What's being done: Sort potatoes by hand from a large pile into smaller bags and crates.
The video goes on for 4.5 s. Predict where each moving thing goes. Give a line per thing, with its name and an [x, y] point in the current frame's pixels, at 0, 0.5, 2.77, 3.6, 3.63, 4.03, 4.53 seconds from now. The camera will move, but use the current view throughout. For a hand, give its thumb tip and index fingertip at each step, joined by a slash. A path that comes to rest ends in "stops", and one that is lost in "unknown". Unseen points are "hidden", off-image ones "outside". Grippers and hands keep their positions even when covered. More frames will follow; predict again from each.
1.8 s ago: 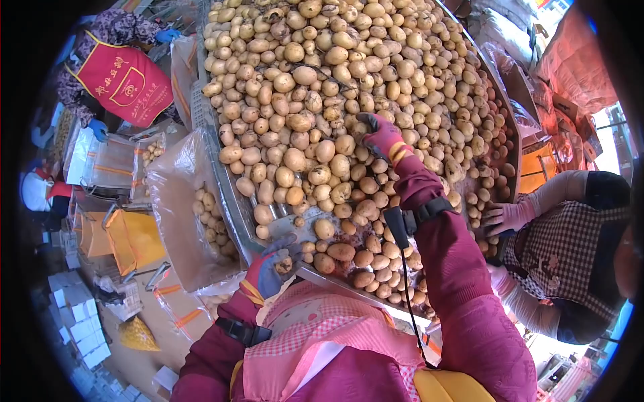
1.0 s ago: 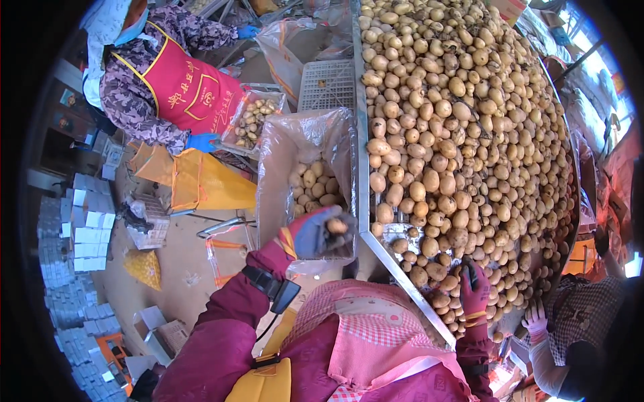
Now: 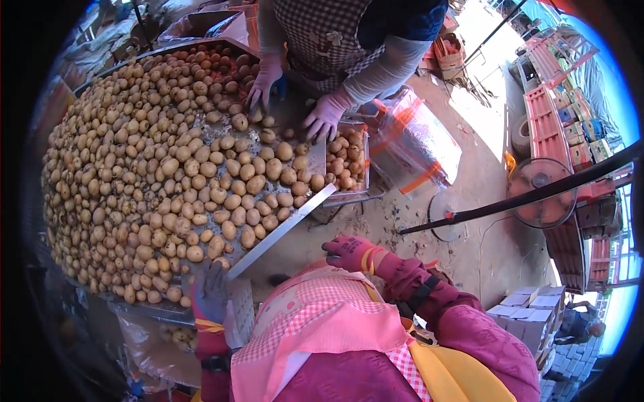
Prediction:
left hand: [197, 276]/[207, 261] [288, 216]/[289, 212] [365, 228]/[354, 222] [355, 228]/[345, 225] [355, 229]/[345, 225] [358, 221]/[349, 213] [321, 182]/[306, 188]
right hand: [329, 263]/[326, 250] [397, 253]/[394, 244] [370, 132]/[366, 119] [384, 227]/[378, 228] [385, 223]/[379, 226] [364, 179]/[359, 176] [397, 199]/[394, 195]

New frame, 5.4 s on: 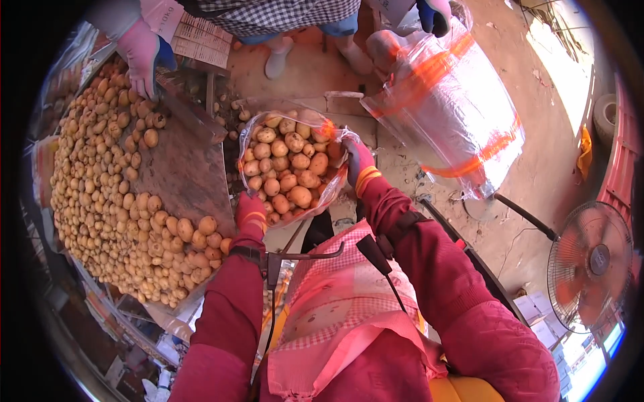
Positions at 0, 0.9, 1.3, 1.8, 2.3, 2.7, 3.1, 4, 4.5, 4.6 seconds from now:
clear orange-striped bag of potatoes: [291, 166] [311, 181] [350, 198] [397, 289] [373, 362] [364, 377] [373, 390] [381, 391] [389, 372] [385, 368]
left hand: [256, 191]/[250, 194] [264, 210]/[258, 210] [272, 219]/[263, 217] [345, 214]/[342, 208] [388, 307]/[389, 299] [391, 351]/[390, 348] [395, 371]/[396, 367] [391, 375]/[391, 373] [397, 365]/[393, 355] [404, 342]/[404, 328]
right hand: [343, 143]/[337, 132] [367, 167]/[362, 173] [415, 198]/[415, 202] [371, 321]/[371, 329] [339, 372]/[332, 378] [325, 370]/[321, 374] [336, 383]/[334, 384] [358, 387]/[359, 385] [376, 378]/[382, 381] [373, 377]/[379, 379]

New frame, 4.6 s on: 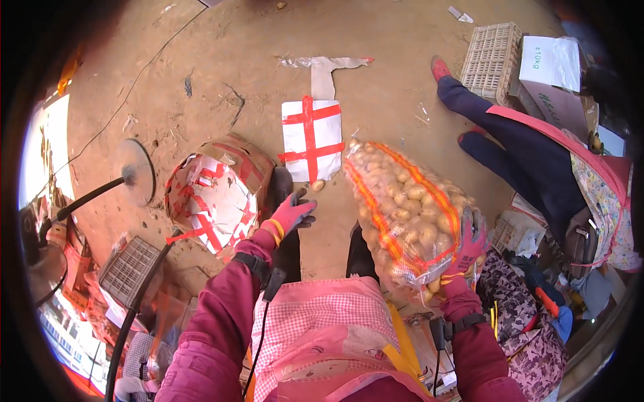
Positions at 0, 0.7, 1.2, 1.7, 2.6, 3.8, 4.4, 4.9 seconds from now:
clear orange-striped bag of potatoes: [411, 216] [416, 227] [420, 237] outside outside [442, 256] [443, 251] [413, 236]
white paper sheet with red tape: [311, 140] [321, 157] [308, 130] [500, 289] [507, 347] [408, 328] [412, 261] [407, 239]
left hand: [315, 204]/[304, 193] [313, 165]/[305, 164] [257, 200]/[261, 185] [417, 380]/[457, 320] [533, 332]/[540, 312] [411, 222]/[434, 197] [439, 201]/[445, 193] [366, 281]/[349, 292]

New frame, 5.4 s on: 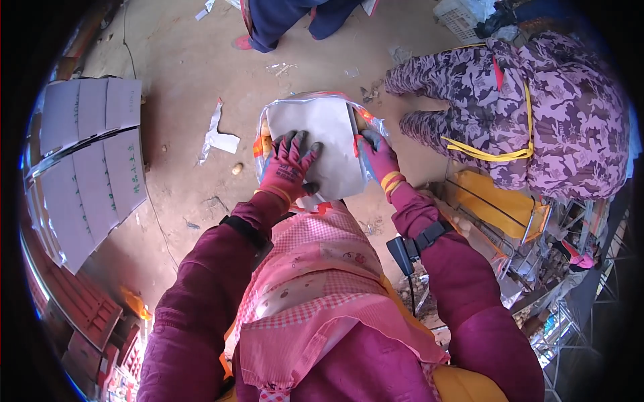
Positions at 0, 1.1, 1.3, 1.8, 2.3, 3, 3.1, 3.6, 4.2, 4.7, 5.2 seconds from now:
clear orange-striped bag of potatoes: [318, 153] [316, 156] [317, 160] [317, 167] [300, 146] [312, 159] [312, 159] [310, 162] [298, 158] [306, 155] [308, 155]
white paper sheet with red tape: [317, 147] [320, 148] [317, 151] [317, 164] [315, 154] [299, 155] [300, 155] [301, 163] [310, 153] stops
left hand: [315, 188]/[316, 145] [314, 195]/[335, 155] [316, 196]/[338, 158] [319, 191]/[335, 142] [311, 167]/[315, 123] [235, 170]/[231, 162] [279, 183]/[249, 168] [270, 185]/[268, 184] [262, 190]/[273, 205] [324, 190]/[340, 179] [332, 200]/[346, 178]
right hand: [360, 142]/[367, 135] [375, 155]/[380, 143] [369, 141]/[376, 134] [379, 134]/[370, 144] [293, 95]/[298, 84] [303, 185]/[290, 143] [304, 186]/[293, 145] [299, 176]/[280, 140] [296, 185]/[274, 147] [350, 183]/[361, 188] [355, 182]/[355, 191]

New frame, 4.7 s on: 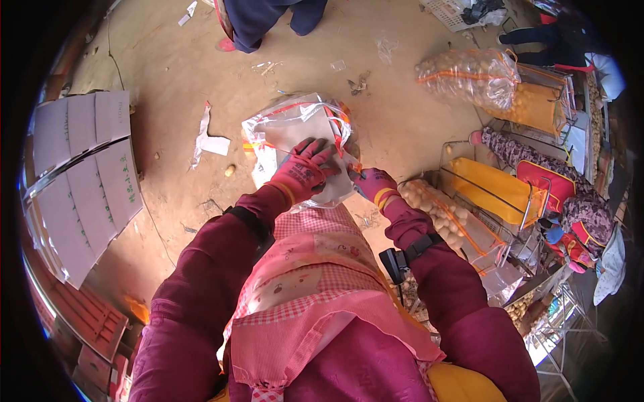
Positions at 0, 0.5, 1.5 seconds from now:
left hand: [321, 184]/[337, 171] [330, 194]/[344, 170] [320, 135]/[323, 127]
right hand: [348, 175]/[361, 180] [354, 173]/[354, 183] [359, 102]/[355, 117]

